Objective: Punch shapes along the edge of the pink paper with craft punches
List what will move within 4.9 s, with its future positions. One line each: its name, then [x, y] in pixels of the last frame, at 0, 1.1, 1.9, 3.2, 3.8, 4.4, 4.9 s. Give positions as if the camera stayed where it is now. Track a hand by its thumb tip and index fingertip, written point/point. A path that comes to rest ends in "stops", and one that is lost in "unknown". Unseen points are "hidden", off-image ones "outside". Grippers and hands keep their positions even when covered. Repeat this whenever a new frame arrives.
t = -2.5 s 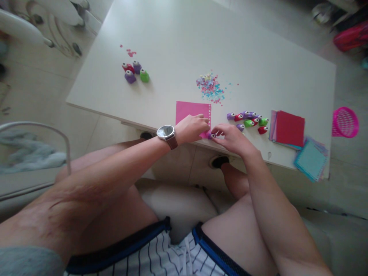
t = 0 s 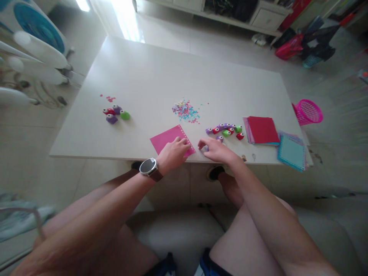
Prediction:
pink paper sheet: [173, 144] [178, 148] [178, 147] [179, 147] [181, 145] [179, 146] [176, 151]
purple craft punch: [205, 148] [213, 148] stops
left hand: [186, 154]/[191, 150] [184, 149]/[186, 148] [192, 150]/[189, 149] [187, 151]/[189, 145] [189, 148]/[190, 140] [185, 147]/[189, 143] [180, 146]/[183, 140]
right hand: [207, 152]/[196, 148] [184, 186]/[182, 183] [177, 199]/[176, 196] [178, 199]/[177, 197] [179, 194]/[177, 191] [205, 154]/[205, 155] [218, 136]/[214, 132]

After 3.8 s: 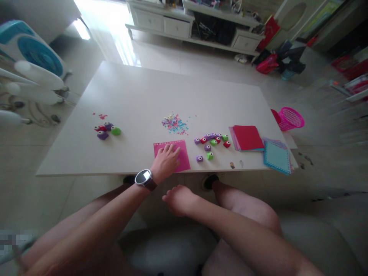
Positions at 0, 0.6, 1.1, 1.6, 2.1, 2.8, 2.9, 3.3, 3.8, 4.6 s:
pink paper sheet: [171, 156] [169, 158] [166, 162] [165, 167] [169, 164] [170, 167] stops
red craft punch: [203, 140] [203, 140] [203, 140] [200, 142] [188, 149] [186, 156] [186, 157] [184, 156] stops
left hand: [179, 159]/[180, 151] [176, 158]/[179, 154] [170, 157]/[174, 151] [170, 162]/[170, 153] [171, 151]/[177, 150] [172, 154]/[178, 151] [173, 155]/[178, 151] [177, 162]/[178, 159] stops
right hand: [171, 206]/[169, 204] [195, 164]/[195, 165] [207, 146]/[203, 142] [198, 144]/[198, 144] [189, 152]/[190, 151] [186, 158]/[186, 158] [186, 159]/[186, 159] [186, 157]/[185, 157] stops

